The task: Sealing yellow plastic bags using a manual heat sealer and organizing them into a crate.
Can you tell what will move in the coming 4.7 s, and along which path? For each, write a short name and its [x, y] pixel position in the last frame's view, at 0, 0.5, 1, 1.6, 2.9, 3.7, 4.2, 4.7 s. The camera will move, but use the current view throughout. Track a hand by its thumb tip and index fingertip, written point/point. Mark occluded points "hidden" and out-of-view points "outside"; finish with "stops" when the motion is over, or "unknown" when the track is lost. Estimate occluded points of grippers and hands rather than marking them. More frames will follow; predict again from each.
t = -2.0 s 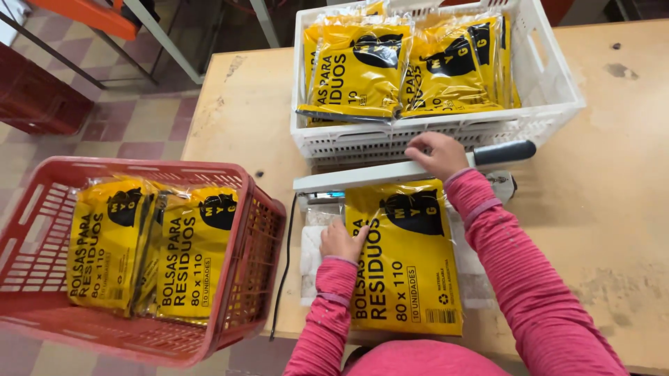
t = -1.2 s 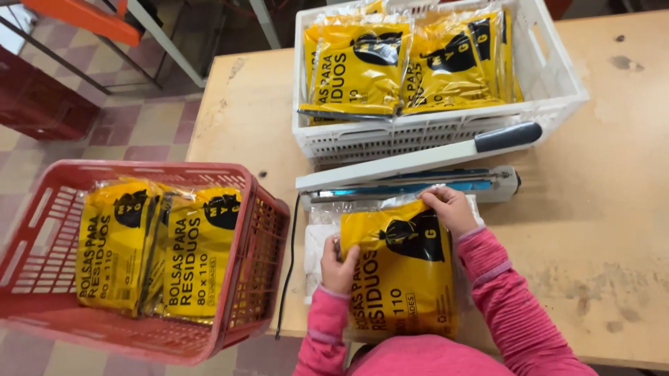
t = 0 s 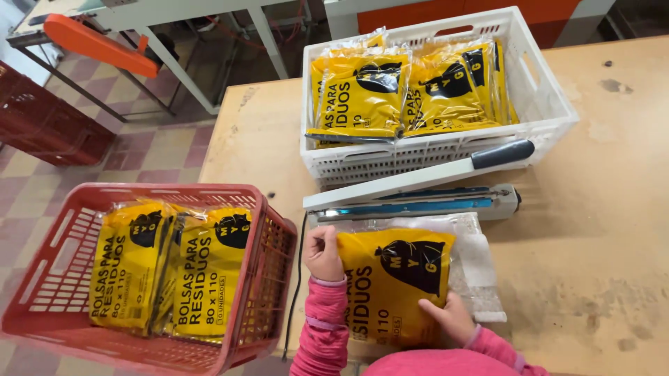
yellow bag packet: [395, 287] [455, 103] [430, 103] stops
yellow bag packet: [211, 272] [211, 272] [211, 272] [226, 265] [405, 277] [414, 272] stops
left hand: [329, 228]/[332, 234] [256, 301]/[248, 298] [209, 269]/[200, 266] [208, 247]/[194, 252] [339, 235]/[340, 230] [349, 212]/[341, 211] [449, 283]/[450, 248] [440, 280]/[442, 247]
right hand: [420, 302]/[421, 290] [529, 89]/[528, 91] [426, 166]/[420, 155] [408, 286]/[403, 282] [432, 253]/[436, 234] [447, 196]/[447, 192] [450, 187]/[455, 176] [462, 188]/[467, 179]

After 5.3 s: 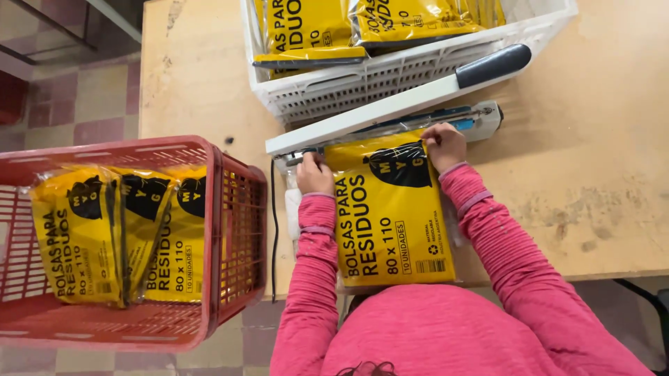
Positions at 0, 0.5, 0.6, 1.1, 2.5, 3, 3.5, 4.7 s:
heat sealer arm with black handle: [399, 103] [399, 103] [399, 103] [399, 103] [391, 128] [394, 129] [392, 129] [393, 104]
left hand: [322, 166]/[320, 161] [318, 164]/[318, 151] [318, 163]/[318, 152] [321, 158]/[320, 155] [343, 173]/[320, 167] [343, 172]/[327, 173] [352, 172]/[328, 173] [334, 189]/[323, 178]
right hand: [427, 137]/[423, 136] [424, 134]/[418, 128] [425, 133]/[418, 126] [434, 131]/[431, 120] [370, 120]/[390, 115] [371, 122]/[392, 118] [370, 118]/[392, 116] [394, 153]/[396, 152]

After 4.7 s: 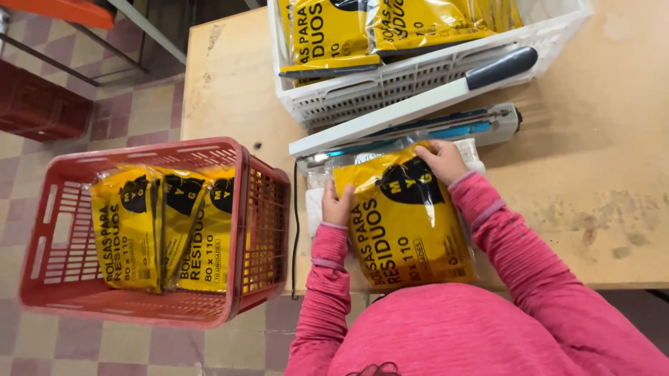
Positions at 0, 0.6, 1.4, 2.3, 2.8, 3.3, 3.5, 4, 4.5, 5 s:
yellow bag packet: [406, 219] [402, 220] [406, 228] [324, 36] stops
yellow bag packet: [180, 219] [180, 219] [180, 219] [180, 219] [187, 208] [188, 206] [188, 206] [224, 222] [240, 218] [231, 221]
yellow bag packet: [125, 230] [125, 230] [125, 230] [125, 230] [125, 230] [125, 230] [125, 230] [139, 228] [146, 225] [126, 229]
left hand: [351, 186]/[341, 176] [334, 171]/[332, 172] [369, 221]/[360, 215] [197, 249]/[186, 241] [203, 222]/[201, 213] [194, 209]/[191, 208] [190, 206]/[190, 191] [220, 205]/[213, 199] [206, 214]/[209, 204] [204, 200]/[174, 186]
right hand: [409, 150]/[411, 150] [432, 141]/[430, 143] [433, 238]/[438, 220] [382, 15]/[395, 30] [407, 199]/[407, 188] [410, 225]/[408, 219] [413, 219]/[410, 219] [412, 218]/[409, 219] [411, 217]/[408, 219] [403, 217]/[401, 219]

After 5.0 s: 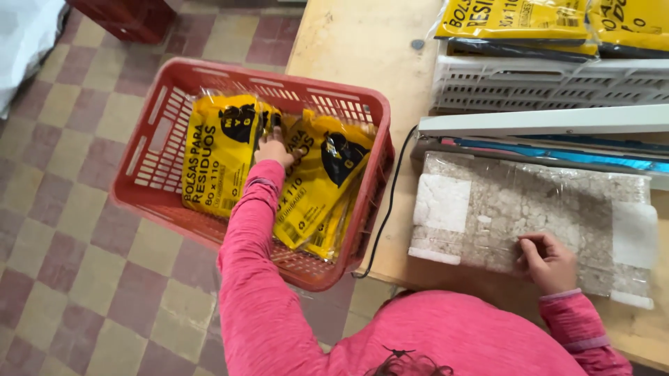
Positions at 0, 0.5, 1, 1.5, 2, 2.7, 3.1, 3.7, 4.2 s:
yellow bag packet: [319, 180] [305, 165] [424, 198] [522, 241] [512, 233] [519, 235] stops
heat sealer arm with black handle: [559, 121] [559, 121] [559, 121] [559, 121] [559, 121] [559, 121] [559, 121] [559, 121] [555, 145]
left hand: [301, 150]/[274, 126] [265, 142]/[261, 128] [331, 246]/[320, 258] [472, 194]/[468, 184] [471, 154]/[464, 156] [464, 165]/[461, 162] [457, 167]/[458, 160] [450, 165]/[451, 159] [458, 165]/[456, 157]
right hand: [525, 240]/[520, 241] [512, 240]/[507, 240] [460, 221]/[484, 150] [585, 221]/[602, 204] [607, 170]/[606, 171] [611, 176]/[625, 172] [596, 168]/[594, 165] [592, 175]/[595, 173] [567, 120]/[582, 134]

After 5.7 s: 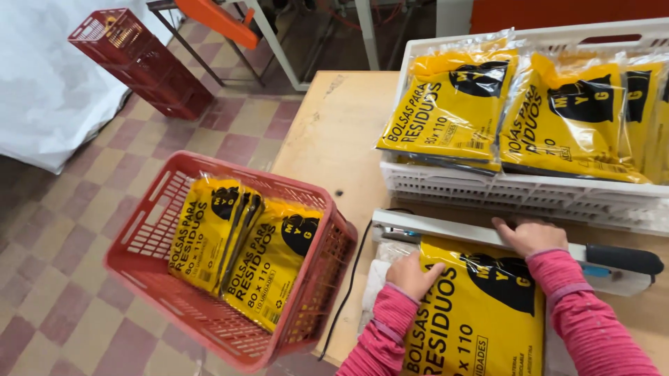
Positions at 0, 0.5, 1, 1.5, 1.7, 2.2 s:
yellow bag packet: [476, 311] [476, 304] [476, 311] [477, 327] [474, 342] [464, 351]
heat sealer arm with black handle: [514, 239] [507, 239] [507, 237] [531, 234] stops
left hand: [445, 261]/[423, 266] [448, 266]/[419, 263] [452, 275]/[424, 267] [438, 282]/[426, 274] [429, 300]/[419, 292] [412, 277]/[411, 278]
right hand: [494, 219]/[520, 238] [493, 220]/[518, 235] [492, 220]/[519, 234] [511, 233]/[501, 225] [517, 265]/[523, 256] [513, 277]/[508, 282]

